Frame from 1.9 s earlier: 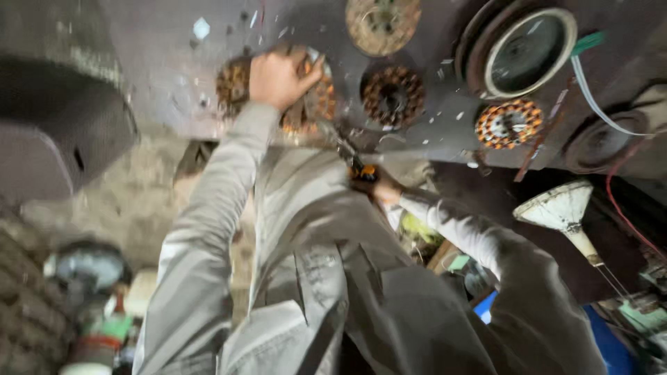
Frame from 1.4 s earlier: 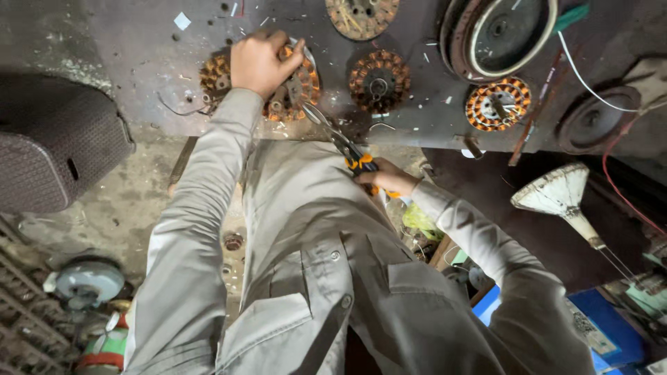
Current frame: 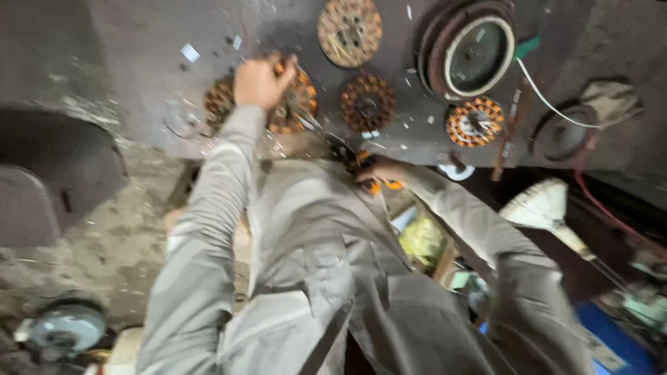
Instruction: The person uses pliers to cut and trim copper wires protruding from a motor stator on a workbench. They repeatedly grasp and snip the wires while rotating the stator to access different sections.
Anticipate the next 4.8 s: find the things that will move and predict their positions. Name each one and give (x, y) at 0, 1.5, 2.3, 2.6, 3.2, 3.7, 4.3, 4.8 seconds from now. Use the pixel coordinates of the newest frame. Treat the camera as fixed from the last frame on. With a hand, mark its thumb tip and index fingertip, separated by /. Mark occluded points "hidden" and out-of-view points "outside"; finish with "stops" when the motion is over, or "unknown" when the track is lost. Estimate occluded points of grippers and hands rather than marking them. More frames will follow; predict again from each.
orange and black cutting pliers: (350, 156) (320, 173) (320, 177) (324, 174) (336, 161) (305, 175) (348, 169) (349, 172)
left hand: (292, 54)/(275, 53) (300, 55)/(280, 56) (297, 58)/(279, 58) (296, 57)/(277, 59) (297, 52)/(276, 56) (293, 55)/(278, 56) (310, 75)/(291, 67) (311, 77)/(290, 70)
right hand: (353, 175)/(349, 166) (332, 208)/(325, 206) (324, 206)/(319, 202) (330, 206)/(329, 209) (338, 189)/(337, 190) (309, 203)/(304, 191) (354, 199)/(352, 198) (361, 200)/(361, 197)

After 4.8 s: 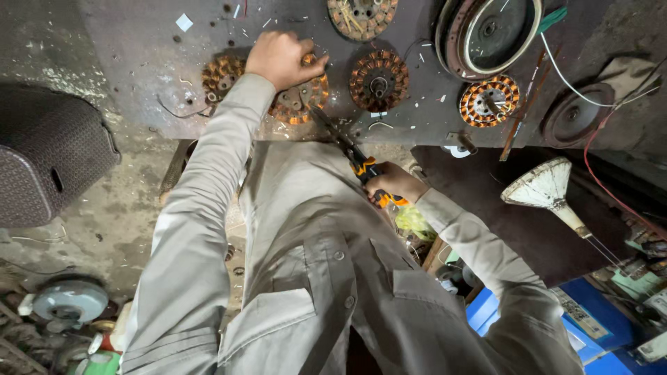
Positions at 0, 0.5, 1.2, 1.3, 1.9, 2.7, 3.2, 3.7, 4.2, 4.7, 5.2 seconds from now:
orange and black cutting pliers: (357, 159) (348, 158) (350, 168) (350, 168) (344, 158) (346, 165) (351, 163) (358, 158) (343, 154) (353, 155) (353, 150)
left hand: (325, 60)/(301, 52) (325, 58)/(302, 51) (322, 59)/(301, 54) (322, 58)/(301, 54) (323, 60)/(301, 54) (328, 55)/(306, 50) (327, 56)/(306, 49) (325, 57)/(303, 52) (325, 59)/(306, 55) (323, 62)/(300, 56) (309, 54)/(282, 55)
right hand: (369, 188)/(369, 185) (357, 186)/(351, 171) (360, 193)/(354, 185) (361, 192)/(355, 184) (353, 185)/(349, 179) (351, 190)/(342, 182) (358, 190)/(350, 179) (361, 187)/(357, 179) (345, 178)/(344, 169) (358, 182)/(356, 178) (361, 176)/(357, 168)

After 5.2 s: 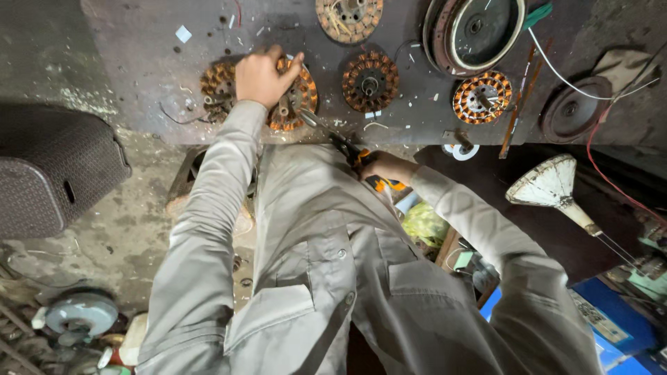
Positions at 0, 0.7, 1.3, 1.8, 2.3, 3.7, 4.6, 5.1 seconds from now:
orange and black cutting pliers: (353, 153) (340, 172) (342, 165) (347, 161) (339, 180) (355, 161) (345, 169) (347, 170)
left hand: (301, 58)/(277, 63) (304, 63)/(283, 63) (302, 63)/(280, 64) (300, 62)/(277, 65) (300, 65)/(279, 64) (302, 67)/(280, 62) (313, 80)/(292, 75) (312, 82)/(289, 76)
right hand: (362, 178)/(358, 171) (351, 196)/(348, 186) (354, 191)/(349, 183) (357, 185)/(351, 177) (342, 196)/(340, 181) (360, 187)/(360, 186) (356, 188)/(347, 177) (361, 188)/(351, 179)

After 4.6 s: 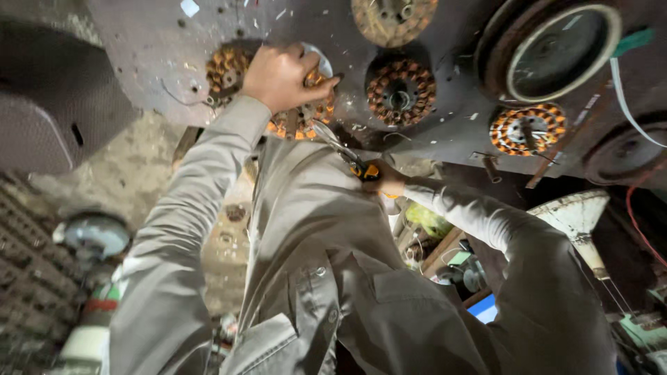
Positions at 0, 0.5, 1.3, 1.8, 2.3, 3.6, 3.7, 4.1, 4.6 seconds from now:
orange and black cutting pliers: (356, 164) (357, 170) (361, 158) (345, 160) (363, 170) (340, 162) (333, 151) (354, 171) (363, 163)
left hand: (334, 83)/(309, 70) (332, 85)/(305, 71) (331, 85)/(302, 70) (333, 90)/(306, 71) (313, 73)/(290, 48) (323, 54)/(303, 44) (321, 57)/(302, 49) (325, 56)/(302, 52) (326, 53)/(299, 48)
right hand: (363, 189)/(357, 172) (368, 195)/(360, 179) (369, 190)/(365, 177) (347, 182)/(346, 169) (364, 196)/(363, 185) (342, 179)/(341, 165) (338, 177)/(336, 159) (366, 197)/(358, 178) (365, 193)/(367, 191)

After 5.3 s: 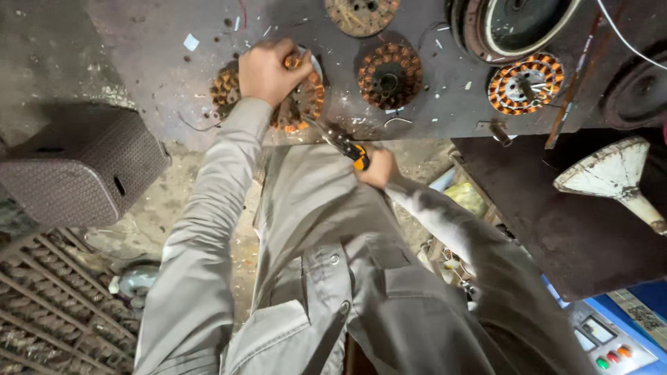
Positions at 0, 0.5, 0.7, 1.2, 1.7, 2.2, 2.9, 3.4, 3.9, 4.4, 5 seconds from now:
orange and black cutting pliers: (347, 147) (373, 153) (413, 145) (391, 151) (407, 175) (368, 157) (340, 157) (340, 160) (340, 166) (340, 161) (345, 130)
stator with orange copper windings: (290, 96) (292, 89) (307, 88) (307, 88) (307, 88) (301, 76) (307, 57) (309, 67) (308, 63) (311, 57) (308, 44)
left hand: (312, 56)/(294, 57) (313, 41)/(296, 39) (272, 34)/(274, 36) (418, 185)/(412, 141) (438, 206)/(409, 187) (297, 101)/(293, 82) (305, 92)/(301, 86) (302, 103)/(299, 93) (304, 95)/(299, 80) (305, 97)/(301, 78) (311, 90)/(309, 76)
right hand: (355, 166)/(359, 152) (374, 178)/(382, 159) (401, 175)/(414, 157) (391, 182)/(393, 161) (403, 201)/(415, 186) (369, 192)/(380, 188) (338, 193)/(344, 192) (335, 194)/(341, 194) (335, 195)/(340, 196) (335, 194)/(340, 193) (344, 167)/(346, 157)

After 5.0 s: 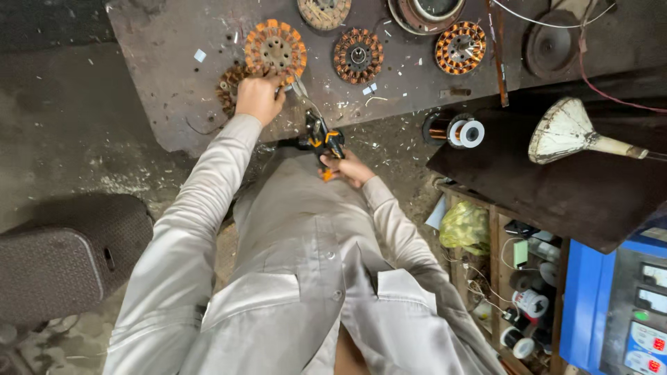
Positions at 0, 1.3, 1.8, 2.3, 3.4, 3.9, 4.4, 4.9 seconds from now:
orange and black cutting pliers: (318, 129) (331, 143) (326, 166) (331, 139) (325, 144) (327, 134) (311, 136) (311, 136)
stator with orange copper windings: (275, 52) (270, 78) (276, 80) (269, 78) (277, 73) (284, 64) (277, 55) (277, 55)
left hand: (283, 89)/(280, 80) (253, 45)/(250, 58) (261, 41)/(259, 52) (258, 38)/(254, 47) (264, 45)/(251, 31) (290, 95)/(280, 66) (325, 145)/(332, 150) (327, 139)/(325, 143)
right hand: (324, 160)/(324, 157) (353, 171)/(344, 167) (341, 196)/(332, 185) (352, 167)/(345, 169) (342, 182)/(330, 175) (344, 174)/(325, 168) (323, 178)/(314, 177) (317, 179)/(314, 181)

